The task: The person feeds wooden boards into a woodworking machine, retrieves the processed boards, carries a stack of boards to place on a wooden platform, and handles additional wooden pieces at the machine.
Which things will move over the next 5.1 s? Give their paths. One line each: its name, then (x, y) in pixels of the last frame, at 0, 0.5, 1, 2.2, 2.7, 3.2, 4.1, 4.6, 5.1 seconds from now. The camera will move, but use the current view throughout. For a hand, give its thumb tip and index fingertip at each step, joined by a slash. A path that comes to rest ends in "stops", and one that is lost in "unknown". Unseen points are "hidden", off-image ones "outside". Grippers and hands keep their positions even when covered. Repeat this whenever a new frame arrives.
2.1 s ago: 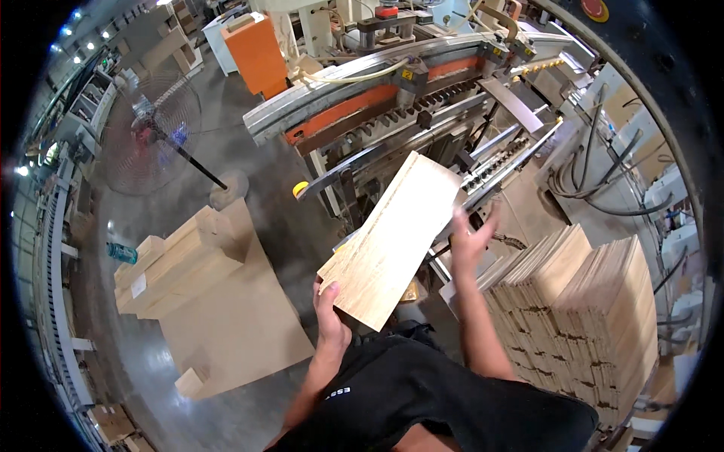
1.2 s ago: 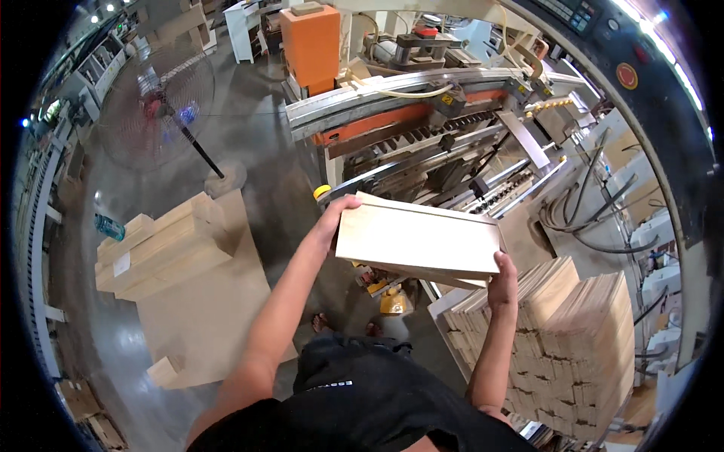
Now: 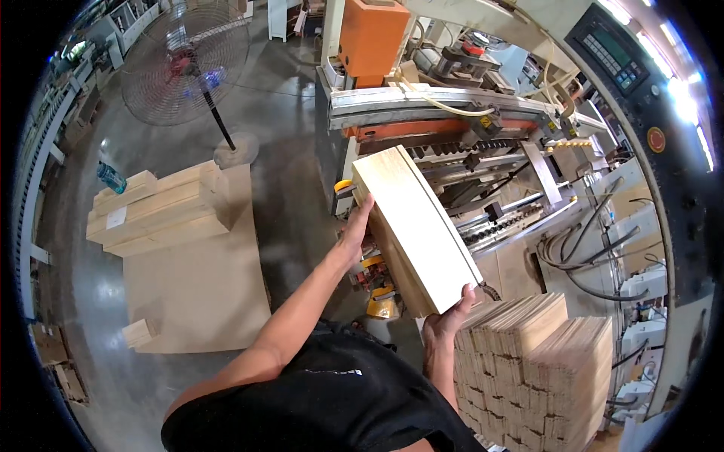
grooved wooden board: hidden hidden (427, 215) (463, 186) (461, 181) (459, 187) (461, 189) (460, 189) (456, 181)
left hand: (370, 194)/(376, 200) (376, 193)/(373, 198) (356, 237)/(352, 235) (286, 338)/(287, 343) (304, 335)/(301, 342) (313, 307)/(312, 312) (299, 277)/(305, 286) (348, 262)/(350, 264) (582, 324)/(589, 247)
right hand: (473, 284)/(456, 267) (471, 265)/(493, 255) (420, 254)/(445, 225) (453, 197)/(469, 176) (450, 192)/(465, 168) (450, 199)/(464, 172) (442, 192)/(461, 166) (442, 191)/(459, 166) (440, 189)/(454, 165)

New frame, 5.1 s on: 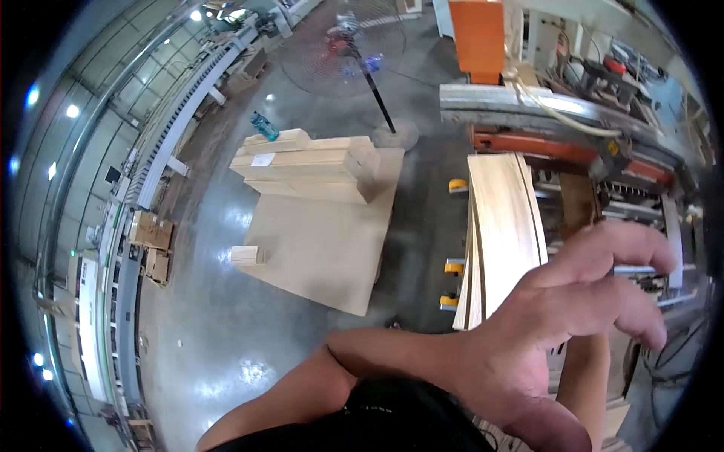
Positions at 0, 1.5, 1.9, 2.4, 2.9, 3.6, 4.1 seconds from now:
grooved wooden board: (580, 220) (578, 194) (582, 198) (579, 186) (585, 224) (578, 219) (583, 229)
right hand: (561, 224)/(583, 201) (565, 234)/(591, 213) stops

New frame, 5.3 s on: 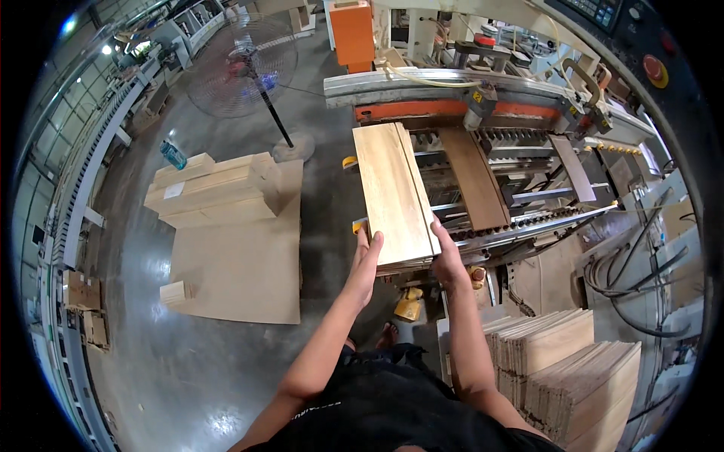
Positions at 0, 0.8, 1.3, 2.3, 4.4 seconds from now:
grooved wooden board: (474, 177) (475, 176) (482, 232) (501, 224) (477, 178)
left hand: (380, 234)/(372, 222) (374, 309)/(376, 306) (454, 325)/(460, 293) (490, 264)/(486, 252) (324, 312)/(323, 317)
right hand: (435, 221)/(422, 211) (466, 230)/(503, 212) (477, 295)/(509, 278) (471, 271)/(506, 238) (457, 178)/(479, 160)

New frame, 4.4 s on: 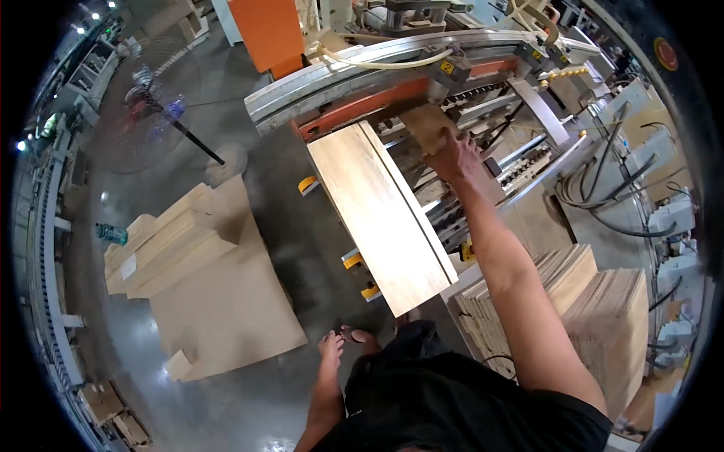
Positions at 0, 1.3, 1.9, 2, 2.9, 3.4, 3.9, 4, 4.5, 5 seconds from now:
grooved wooden board: (450, 153) (444, 157) (490, 178) (509, 186) (535, 168) stops
grooved wooden board: hidden hidden hidden hidden (372, 200) (429, 173) (452, 159) (445, 155) (451, 154) (443, 154)
left hand: (333, 331)/(332, 333) (361, 335)/(360, 335) (355, 338)/(351, 339) (353, 344)/(348, 347) (345, 340)/(342, 343) (338, 354)/(336, 355) (319, 324)/(317, 326) (317, 322)/(315, 323) (333, 322)/(332, 327) (328, 299)/(329, 303)
right hand: (429, 159)/(447, 131) (458, 213)/(467, 185) (540, 211)/(534, 208) (565, 215)/(552, 207) (357, 250)/(395, 186) (427, 199)/(441, 162) (432, 174)/(455, 145) (430, 169)/(452, 140) (438, 167)/(450, 137) (428, 164)/(445, 133)

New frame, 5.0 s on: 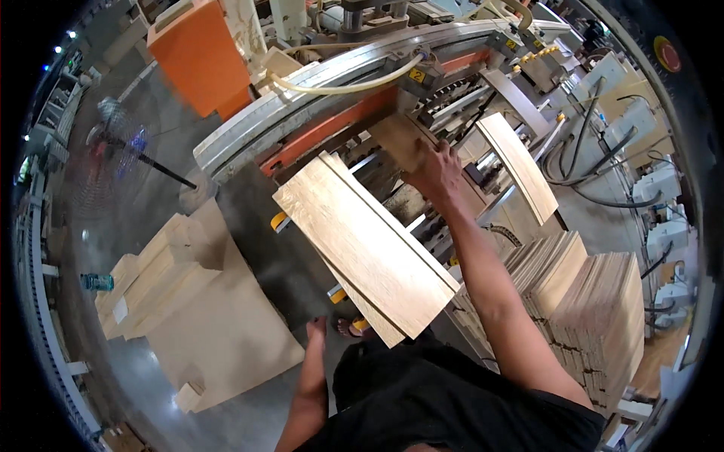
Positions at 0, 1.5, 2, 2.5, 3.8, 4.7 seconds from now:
grooved wooden board: (424, 164) (429, 168) (474, 210) (530, 214) (435, 166) (433, 160)
left hand: (323, 314)/(324, 318) (376, 347)/(373, 345) (492, 282)/(493, 259) (524, 238)/(534, 221) (337, 257)/(344, 278) (344, 269)/(350, 284)
right hand: (409, 176)/(424, 140) (441, 226)/(468, 190) (496, 256)/(514, 224) (521, 257)/(563, 214) (412, 180)/(435, 148) (411, 171)/(431, 142)

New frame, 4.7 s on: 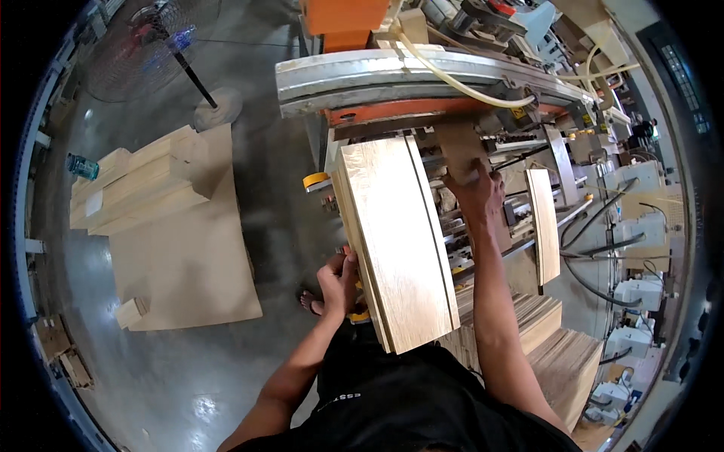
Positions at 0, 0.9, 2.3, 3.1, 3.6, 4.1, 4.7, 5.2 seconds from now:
grooved wooden board: (472, 181) (466, 181) (471, 214) (527, 215) (535, 211) (546, 218) stops
grooved wooden board: hidden hidden hidden hidden hidden (402, 241) (468, 194) (471, 188)
left hand: (351, 253)/(349, 270) (339, 239)/(332, 255) (323, 240)/(325, 242) (332, 232)/(326, 237) (331, 232)/(328, 241) (338, 239)/(338, 244) (347, 243)/(346, 255) (340, 251)/(344, 262)
right hand: (448, 182)/(476, 162) (447, 201)/(472, 177) (489, 272)/(500, 260) (547, 255)/(542, 247) (557, 242)/(566, 245) (389, 284)/(422, 229) (454, 227)/(477, 194) (452, 194)/(477, 166)

